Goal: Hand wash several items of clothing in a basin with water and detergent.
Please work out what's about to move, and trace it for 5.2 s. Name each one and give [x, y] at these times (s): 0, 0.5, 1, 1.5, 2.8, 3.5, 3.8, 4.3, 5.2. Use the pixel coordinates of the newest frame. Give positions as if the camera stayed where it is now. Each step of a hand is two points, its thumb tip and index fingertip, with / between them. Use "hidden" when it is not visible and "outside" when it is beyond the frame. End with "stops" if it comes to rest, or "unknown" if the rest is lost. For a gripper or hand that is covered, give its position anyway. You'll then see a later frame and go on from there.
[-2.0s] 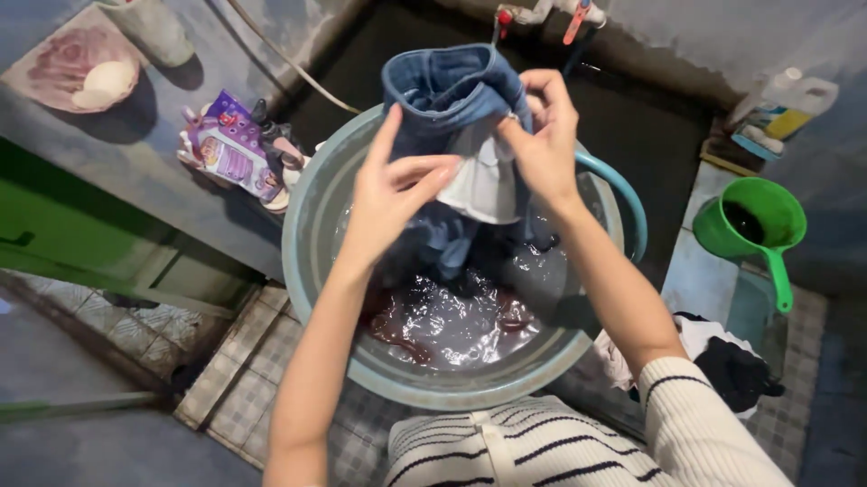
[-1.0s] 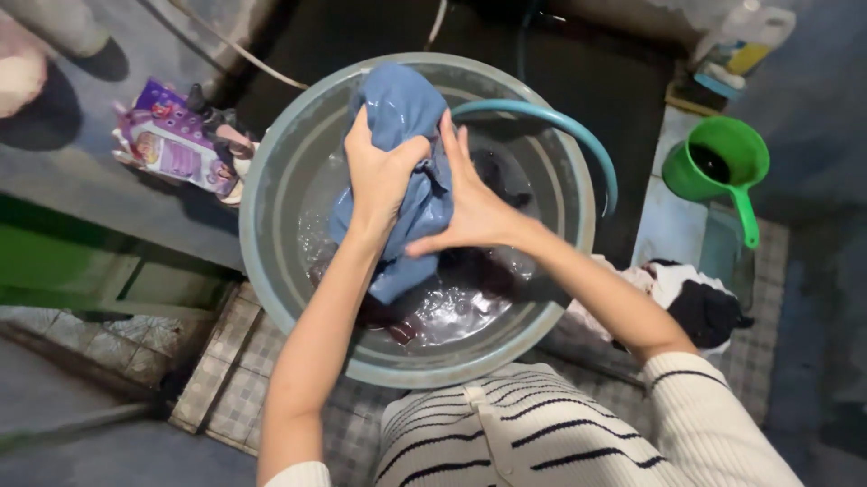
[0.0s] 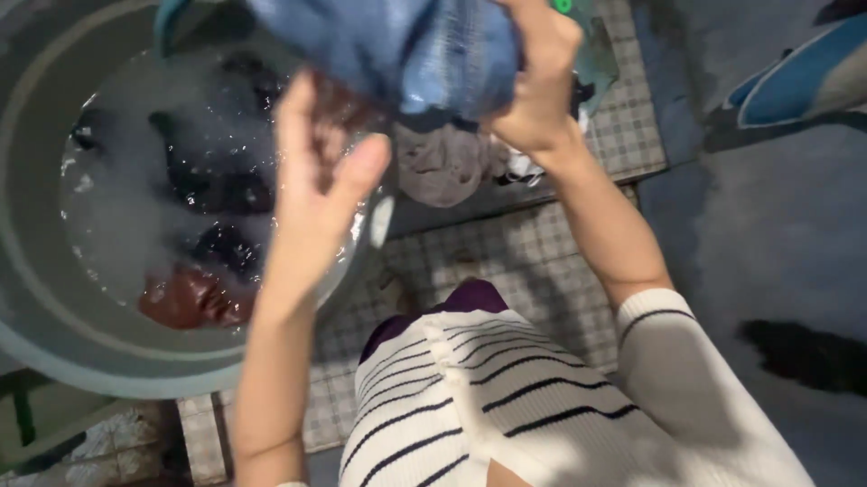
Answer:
blue denim shorts: [400, 47] [575, 68] [553, 110] [540, 111] stops
large black garment: [217, 183] [217, 183] [217, 183] [217, 183] [217, 183] [217, 183] [217, 183] [240, 170] [122, 182]
left hand: [380, 153]/[320, 76] [500, 73]/[507, 70] [521, 129]/[502, 116] [494, 119]/[476, 89] [581, 125]/[557, 71] [381, 186]/[333, 145] [275, 263]/[214, 236] [256, 277]/[199, 254] [246, 250]/[176, 229]
right hand: [435, 73]/outside [607, 102]/[598, 62] [583, 171]/[554, 120] [557, 144]/[560, 88] [555, 157]/[584, 86] [384, 190]/[357, 128] [295, 221]/[250, 178] [293, 202]/[268, 151] [82, 95]/[74, 79]

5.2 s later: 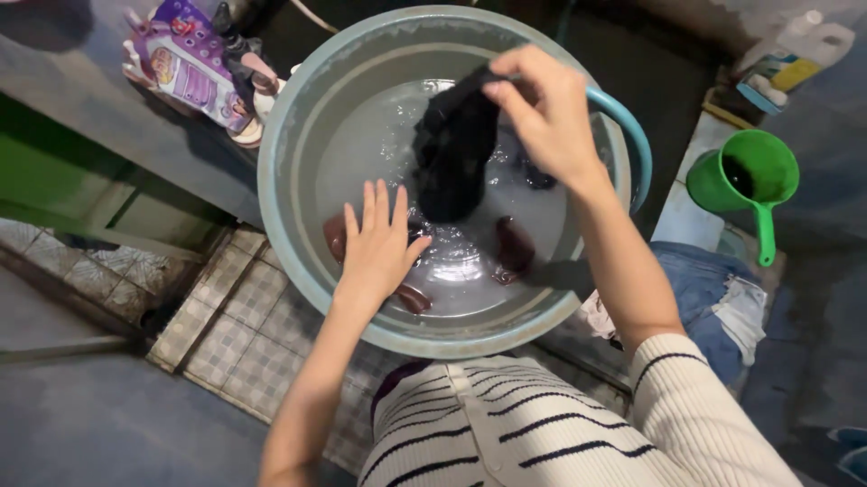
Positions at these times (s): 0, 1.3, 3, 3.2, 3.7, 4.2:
large black garment: [454, 149] [440, 173] [411, 148] stops
blue hose: [627, 124] [625, 126] hidden [740, 228] [786, 260] [699, 295]
left hand: [429, 237]/[401, 185] [391, 191]/[399, 175] [543, 215]/[530, 168] [648, 247]/[661, 213] [730, 264]/[737, 252] [690, 286]/[700, 279]
right hand: [493, 87]/[497, 76] [564, 119]/[566, 86] unknown

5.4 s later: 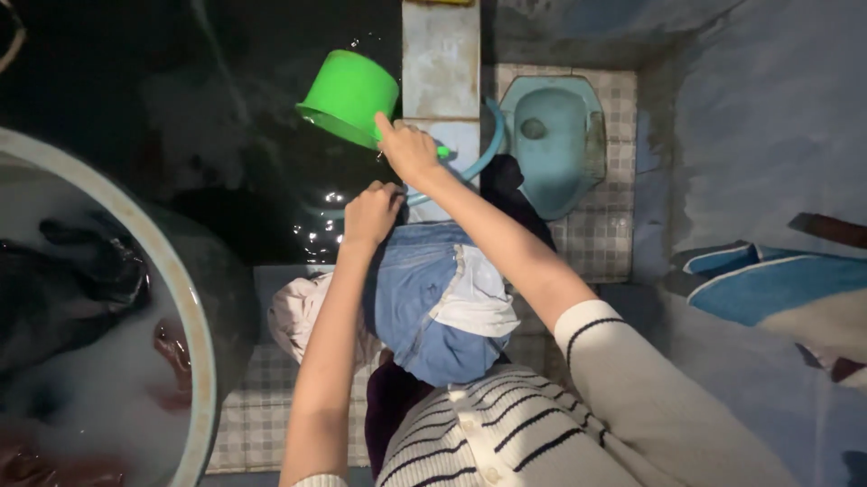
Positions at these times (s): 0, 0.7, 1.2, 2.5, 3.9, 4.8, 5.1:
large black garment: [68, 291] [68, 291] [68, 291] [68, 291] outside [20, 324] [112, 293]
blue hose: [474, 168] [408, 174] stops
green plastic water dipper: [352, 100] [433, 45] [405, 56] stops
left hand: [401, 198]/[397, 193] [388, 200]/[381, 171] [382, 193]/[352, 150] [78, 351]/[4, 323] outside [22, 340]/[4, 343] [99, 335]/[91, 303]
right hand: [381, 145]/[380, 118] [452, 94]/[466, 87] [427, 121]/[463, 69] [171, 281]/[130, 259] outside outside [209, 235]/[190, 219]

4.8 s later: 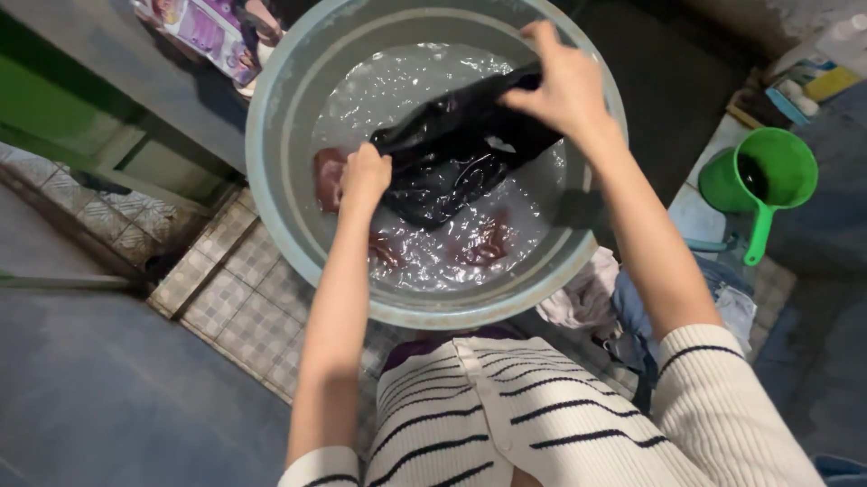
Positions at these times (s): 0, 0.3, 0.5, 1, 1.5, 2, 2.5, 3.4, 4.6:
large black garment: [454, 149] [446, 169] [468, 179] [485, 75] [455, 145] [450, 161] [497, 75] [448, 91] [447, 110]
left hand: [385, 155]/[364, 147] [408, 188]/[421, 164] [406, 163]/[413, 142] [326, 24]/outside [361, 133]/[365, 126] [386, 189]/[386, 178] [355, 38]/outside [405, 94]/[406, 86] [454, 127]/[445, 91]
right hand: [517, 93]/[532, 37] [525, 181]/[513, 161] [525, 158]/[516, 137] [688, 10]/outside [546, 92]/[539, 79] [530, 176]/[508, 155] [638, 15]/outside [488, 76]/[475, 46] [490, 54]/[511, 30]

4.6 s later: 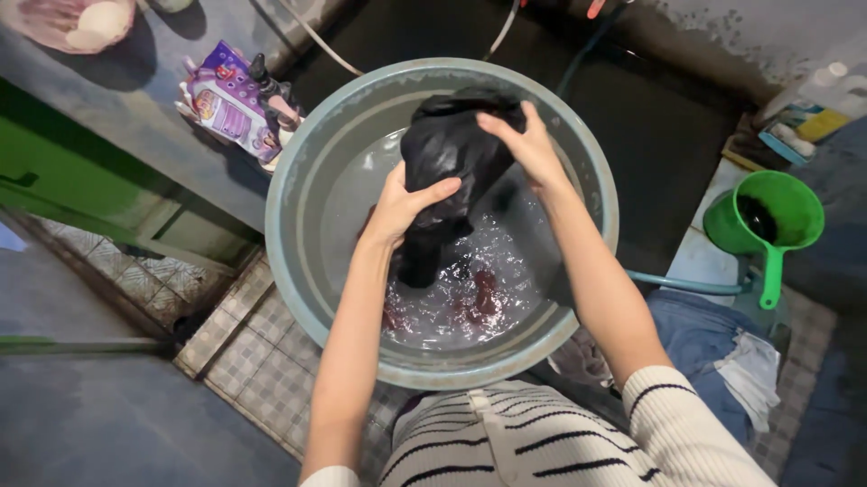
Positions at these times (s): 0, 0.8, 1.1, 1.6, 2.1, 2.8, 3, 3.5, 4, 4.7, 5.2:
large black garment: [450, 169] [490, 133] [498, 176] [718, 242] [719, 367] [760, 365] stops
small black garment: hidden hidden hidden [496, 252] [496, 252] [496, 252] [496, 252] [496, 252] [475, 210] [501, 148] [495, 129]
left hand: [454, 185]/[447, 153] [417, 181]/[459, 191] [459, 143]/[485, 146] [671, 201]/[659, 183] [670, 334]/[666, 300] [706, 381]/[726, 343] [689, 370]/[704, 324] [448, 274]/[435, 241] [417, 285]/[408, 269] [437, 255]/[416, 216] [420, 167]/[423, 140]
right hand: [488, 119]/[507, 97] [514, 136]/[516, 94] [520, 214]/[506, 166] [752, 265]/[824, 232] [737, 428]/[742, 368] [706, 397]/[737, 354] [691, 398]/[700, 340] [513, 283]/[491, 246] [493, 198]/[486, 188] [535, 95]/[530, 88] [576, 43]/[580, 52]

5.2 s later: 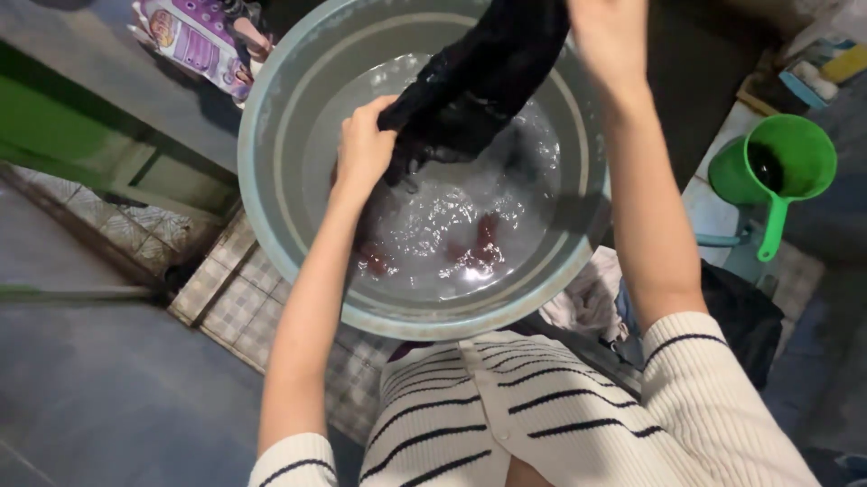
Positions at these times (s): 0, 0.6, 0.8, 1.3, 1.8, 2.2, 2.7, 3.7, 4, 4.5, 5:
small black garment: [474, 84] [462, 181] [452, 173] [442, 130] [445, 131] [428, 116] [423, 147] [454, 138] [453, 135] [458, 147] [460, 121]
left hand: [397, 126]/[399, 96] [416, 201]/[427, 183] [389, 153]/[393, 134] [373, 157]/[381, 147] [405, 142]/[393, 147] [381, 89]/[425, 94] [395, 132]/[398, 130] [435, 103]/[432, 103] [430, 115]/[429, 111] [429, 102]/[428, 107] [422, 92]/[446, 104]
right hand: outside [487, 177]/[474, 148] [489, 148]/[486, 131] [499, 113]/[491, 92] [494, 104]/[488, 78] [464, 91]/[449, 58] [457, 164]/[452, 79] [451, 119]/[461, 91] [452, 118]/[478, 53] [447, 133]/[457, 109] [459, 97]/[477, 77]

